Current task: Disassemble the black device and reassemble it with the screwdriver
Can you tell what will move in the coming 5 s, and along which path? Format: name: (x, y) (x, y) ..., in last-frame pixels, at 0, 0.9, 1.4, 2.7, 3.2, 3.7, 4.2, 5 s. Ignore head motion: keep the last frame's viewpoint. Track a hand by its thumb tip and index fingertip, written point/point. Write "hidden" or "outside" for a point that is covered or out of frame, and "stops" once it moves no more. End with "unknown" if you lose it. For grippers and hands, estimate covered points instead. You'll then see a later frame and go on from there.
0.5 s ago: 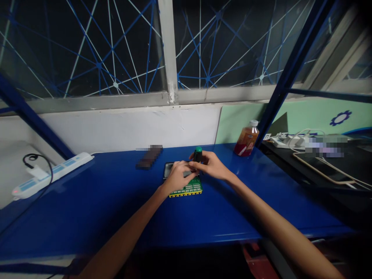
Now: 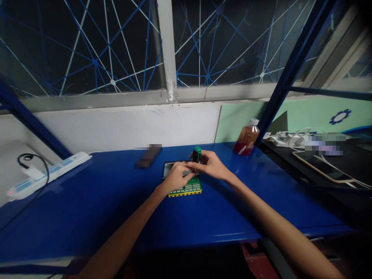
green and black screwdriver: (196, 158) (196, 156) (196, 157) (223, 139) (223, 141) (187, 163) (185, 166) (183, 168)
left hand: (196, 171)/(197, 173) (196, 171)/(198, 172) (196, 171)/(197, 172) (207, 165)/(211, 163) (207, 170)/(211, 168) (182, 181)/(184, 176) (185, 183)/(188, 180) (185, 182)/(185, 183)
right hand: (189, 163)/(190, 160) (190, 160)/(190, 161) (189, 160)/(190, 161) (216, 137)/(217, 143) (216, 139)/(216, 145) (180, 168)/(182, 169) (179, 170)/(184, 173) (177, 173)/(186, 173)

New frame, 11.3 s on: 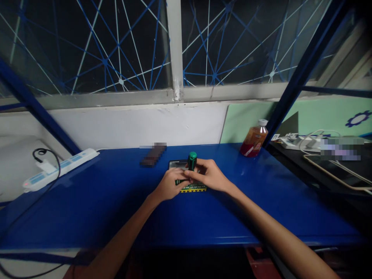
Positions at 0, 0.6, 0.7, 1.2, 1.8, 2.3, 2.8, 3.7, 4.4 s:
green and black screwdriver: (192, 164) (193, 164) (193, 164) (196, 162) (229, 139) (235, 138) (211, 145) (180, 156) (179, 157)
left hand: (191, 181)/(194, 182) (192, 182)/(193, 182) (193, 183)/(193, 182) (189, 183)/(191, 183) (203, 179)/(207, 178) (222, 173)/(225, 171) (191, 165)/(192, 164) (179, 172)/(181, 173) (165, 156)/(163, 143)
right hand: (186, 174)/(187, 173) (187, 173)/(186, 170) (187, 173)/(187, 171) (189, 169)/(189, 167) (220, 142)/(221, 145) (229, 138)/(229, 142) (205, 148)/(206, 152) (174, 160)/(179, 165) (173, 161)/(180, 165)

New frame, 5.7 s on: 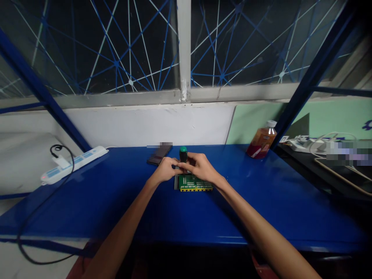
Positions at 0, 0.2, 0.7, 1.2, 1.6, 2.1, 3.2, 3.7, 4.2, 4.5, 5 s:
green and black screwdriver: (183, 159) (184, 158) (184, 158) (186, 158) (186, 158) (185, 158) (186, 158) (185, 157) (185, 157) (188, 157) (198, 150)
right hand: (180, 164)/(185, 167) (180, 163)/(186, 164) (180, 162)/(186, 162) (180, 162)/(183, 162) (179, 162)/(182, 160) (180, 162)/(185, 163) (180, 162)/(183, 161) (180, 161)/(184, 162) (180, 160)/(187, 164) (181, 159)/(185, 162) (191, 150)/(192, 153)

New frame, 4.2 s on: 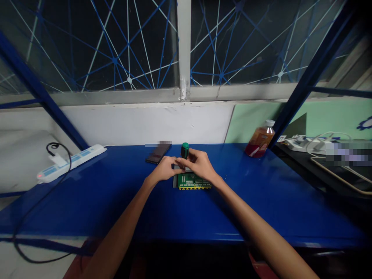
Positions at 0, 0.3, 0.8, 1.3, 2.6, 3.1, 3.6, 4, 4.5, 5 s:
green and black screwdriver: (184, 155) (187, 155) (197, 148) (244, 165) (233, 167) stops
green circuit board with yellow ports: (194, 181) (194, 181) (194, 181) (194, 181) (194, 181) (194, 177) (198, 153) (197, 155) (194, 155) (194, 157)
left hand: (184, 171)/(185, 170) (184, 169)/(186, 169) (186, 169)/(187, 167) (227, 176)/(228, 176) (184, 191)/(181, 174) (182, 187)/(178, 170) (187, 162)/(183, 147) (185, 162)/(181, 146) (184, 159)/(184, 157) (180, 154)/(176, 164)
right hand: (179, 159)/(187, 163) (180, 158)/(184, 161) (190, 149)/(191, 152) (236, 156)/(239, 152) (204, 191)/(208, 174) (205, 186)/(208, 169) (210, 158)/(213, 145) (209, 161)/(210, 147) (211, 151)/(210, 158) (211, 153)/(210, 156)

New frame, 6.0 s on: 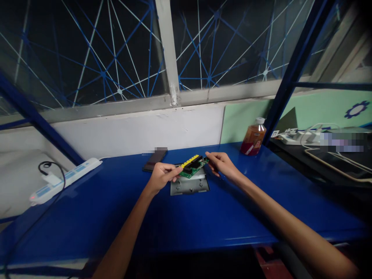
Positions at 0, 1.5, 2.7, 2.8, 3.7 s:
green circuit board with yellow ports: (192, 167) (193, 176) (192, 187) stops
left hand: (181, 168)/(175, 181) (180, 190)/(183, 171) (181, 203)/(184, 179) (181, 203)/(184, 179) (183, 200)/(183, 179)
right hand: (206, 152)/(214, 164) (204, 183)/(201, 168) (203, 195)/(199, 177) (203, 195)/(199, 177) (204, 181)/(204, 165)

